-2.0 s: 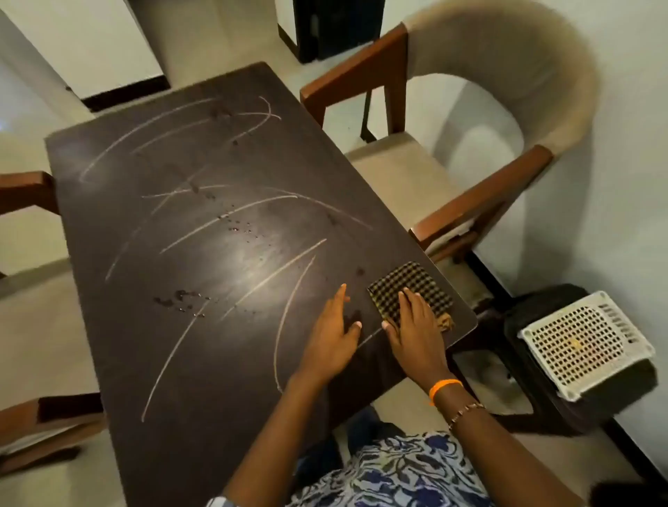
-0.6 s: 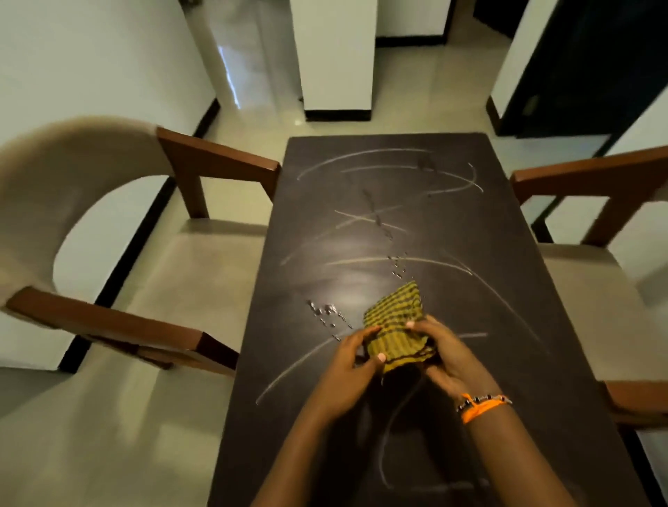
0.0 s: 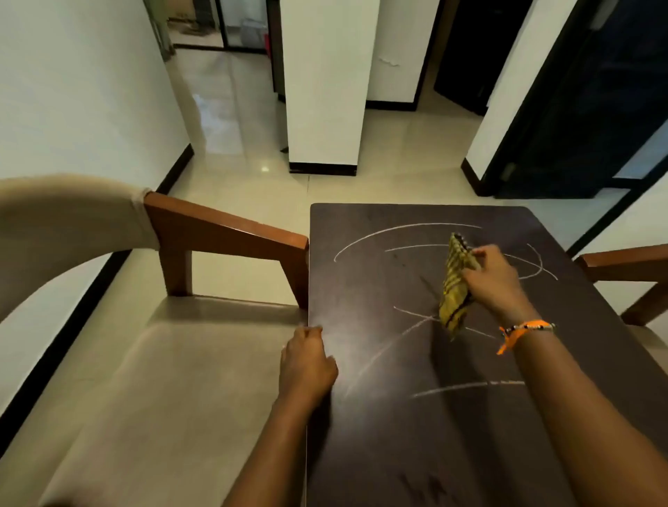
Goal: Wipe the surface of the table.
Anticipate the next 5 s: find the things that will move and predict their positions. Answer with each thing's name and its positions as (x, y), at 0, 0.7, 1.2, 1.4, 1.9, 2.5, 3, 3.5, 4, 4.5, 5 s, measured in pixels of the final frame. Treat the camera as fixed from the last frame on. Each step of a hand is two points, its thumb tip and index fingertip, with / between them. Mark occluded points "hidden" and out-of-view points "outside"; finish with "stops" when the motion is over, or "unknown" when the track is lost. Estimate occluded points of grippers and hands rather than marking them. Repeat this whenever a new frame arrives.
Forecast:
yellow and black checked cloth: (457, 282) (342, 252) (442, 248) (369, 237) (415, 227) (397, 214) (341, 243) (358, 251) (450, 262) (364, 260) (568, 271)
left hand: (331, 353)/(321, 323) (322, 313)/(309, 293) (344, 303)/(314, 266) (345, 302)/(313, 263) (344, 299)/(314, 259) (345, 300)/(316, 258) (346, 299)/(315, 259) (344, 299)/(314, 260) (344, 298)/(309, 265) (343, 295)/(310, 264) (452, 296)/(429, 277)
right hand: (464, 269)/(468, 257) (314, 256)/(316, 233) (418, 243)/(425, 226) (346, 237)/(347, 219) (395, 223)/(401, 208) (379, 212)/(380, 197) (324, 253)/(315, 233) (337, 255)/(338, 233) (431, 263)/(433, 244) (348, 269)/(338, 249) (548, 271)/(545, 251)

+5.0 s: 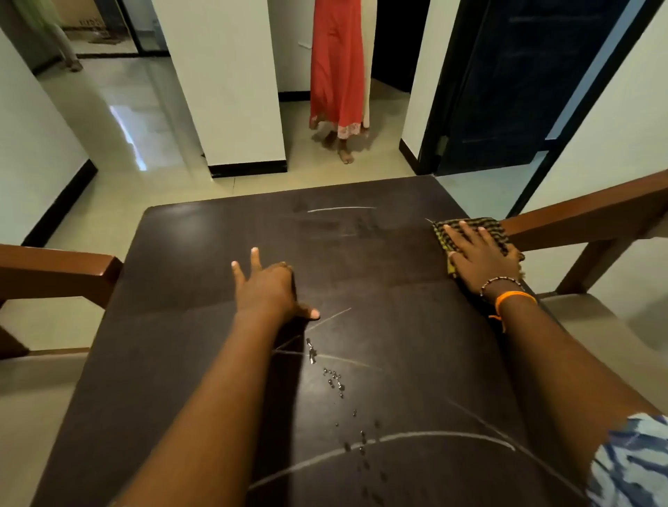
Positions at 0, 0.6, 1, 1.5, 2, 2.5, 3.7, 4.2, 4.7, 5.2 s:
yellow and black checked cloth: (475, 246) (354, 225) (407, 214) (372, 192) (294, 205) (438, 196) (356, 270) (420, 270) (506, 282) (294, 304)
left hand: (320, 307)/(293, 283) (318, 310)/(292, 267) (320, 309)/(291, 265) (321, 308)/(291, 260) (320, 310)/(293, 262) (320, 308)/(293, 257) (332, 311)/(307, 266) (367, 365)/(337, 299) (369, 363)/(336, 294) (133, 388)/(114, 411)
right hand: (452, 249)/(448, 224) (338, 235)/(324, 214) (380, 214)/(381, 193) (353, 194)/(347, 177) (269, 217)/(259, 199) (415, 195)/(418, 179) (341, 292)/(327, 262) (394, 284)/(390, 251) (480, 287)/(479, 256) (260, 326)/(261, 285)

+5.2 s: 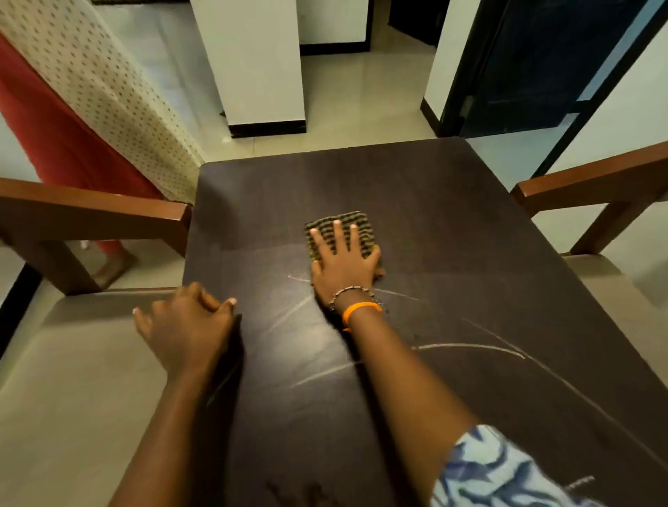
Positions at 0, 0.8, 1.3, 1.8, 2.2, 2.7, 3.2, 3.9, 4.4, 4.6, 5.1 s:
yellow and black checked cloth: (342, 245) (333, 261) (331, 232) (205, 246) (304, 210) (211, 278) (261, 271) (335, 271) (317, 280) (377, 270) (327, 287)
left hand: (225, 300)/(215, 315) (163, 338)/(170, 340) (166, 334)/(182, 331) (167, 333)/(175, 328) (169, 333)/(180, 328) (168, 335)/(170, 331) (166, 338)/(168, 330) (164, 339)/(158, 334) (158, 366)/(152, 334) (163, 366)/(155, 334) (229, 341)/(223, 311)
right hand: (314, 262)/(313, 229) (303, 270)/(309, 237) (317, 244)/(315, 214) (181, 267)/(178, 237) (282, 216)/(291, 193) (201, 302)/(192, 266) (235, 289)/(238, 254) (312, 288)/(316, 251) (310, 303)/(295, 267) (354, 286)/(359, 252) (320, 318)/(303, 282)

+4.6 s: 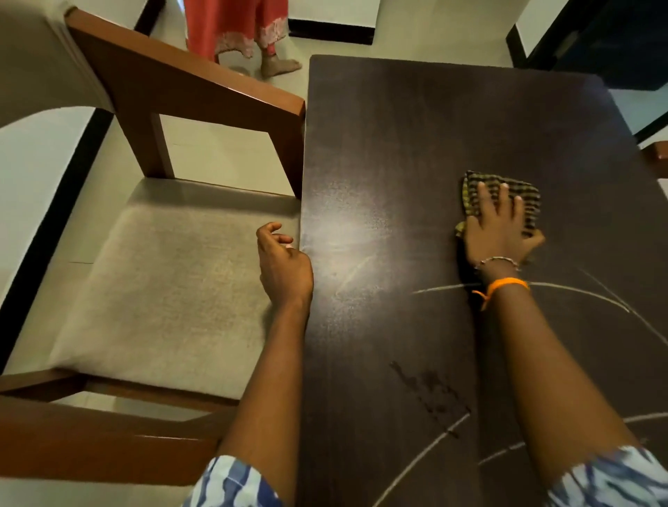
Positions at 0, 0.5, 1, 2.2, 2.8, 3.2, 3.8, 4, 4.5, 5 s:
yellow and black checked cloth: (500, 207) (449, 213) (528, 216) outside (636, 199) (566, 233) outside (541, 280) outside (412, 294)
left hand: (289, 256)/(281, 227) (367, 245)/(366, 216) (457, 250)/(459, 230) (504, 266)/(496, 257) (531, 280)/(512, 262) (539, 288)/(523, 241) (524, 294)/(515, 251) (529, 310)/(520, 270) (542, 327)/(523, 292) (377, 335)/(366, 296)
right hand: (472, 218)/(483, 186) (436, 242)/(425, 204) (499, 229)/(508, 191) (650, 250)/(663, 218) (613, 209)/(617, 176) (537, 257)/(542, 214) (635, 286)/(652, 248) (513, 311)/(512, 268) outside (392, 338)/(383, 290)

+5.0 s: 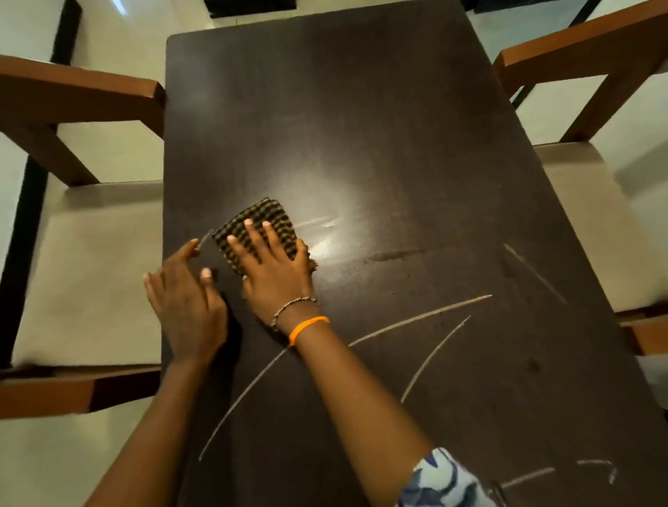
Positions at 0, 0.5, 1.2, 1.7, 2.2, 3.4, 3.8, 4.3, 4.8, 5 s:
yellow and black checked cloth: (260, 237) (370, 207) (348, 177) (257, 202) (181, 260) (368, 240) (161, 336) (346, 281) (297, 308) (394, 297)
left hand: (206, 273)/(193, 243) (197, 287)/(186, 258) (174, 271)/(150, 256) (156, 308)/(142, 288) (157, 320)/(146, 296) (152, 360)/(145, 328) (151, 378)/(154, 363) (150, 393)/(154, 374) (149, 397)/(151, 375) (147, 397)/(147, 372)
right hand: (245, 277)/(231, 238) (345, 227)/(351, 186) (327, 201)/(330, 161) (255, 232)/(234, 194) (176, 299)/(155, 258) (354, 264)/(354, 221) (156, 378)/(135, 337) (320, 303)/(332, 261) (290, 341)/(274, 298) (371, 313)/(380, 271)

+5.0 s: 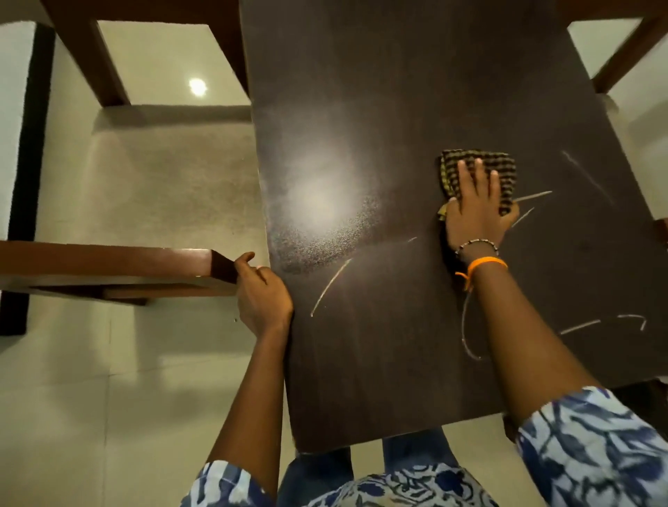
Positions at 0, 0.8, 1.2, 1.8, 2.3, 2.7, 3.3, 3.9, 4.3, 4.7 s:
yellow and black checked cloth: (477, 185) (611, 191) (451, 183) (485, 143) (607, 106) (450, 142) (516, 155) (618, 189) (522, 233) (602, 217)
left hand: (254, 271)/(248, 254) (407, 257)/(416, 227) (438, 229)/(436, 197) (455, 212)/(456, 190) (458, 209)/(456, 184) (449, 211)/(451, 198) (463, 205)/(461, 194) (445, 257)/(443, 242) (440, 256)/(437, 242) (439, 256)/(437, 236)
right hand: (454, 201)/(464, 163) (577, 201)/(598, 167) (449, 219)/(429, 183) (467, 173)/(464, 132) (586, 121)/(594, 87) (448, 173)/(426, 141) (495, 182)/(493, 145) (582, 210)/(598, 169) (518, 269)/(505, 228) (566, 239)/(585, 196)

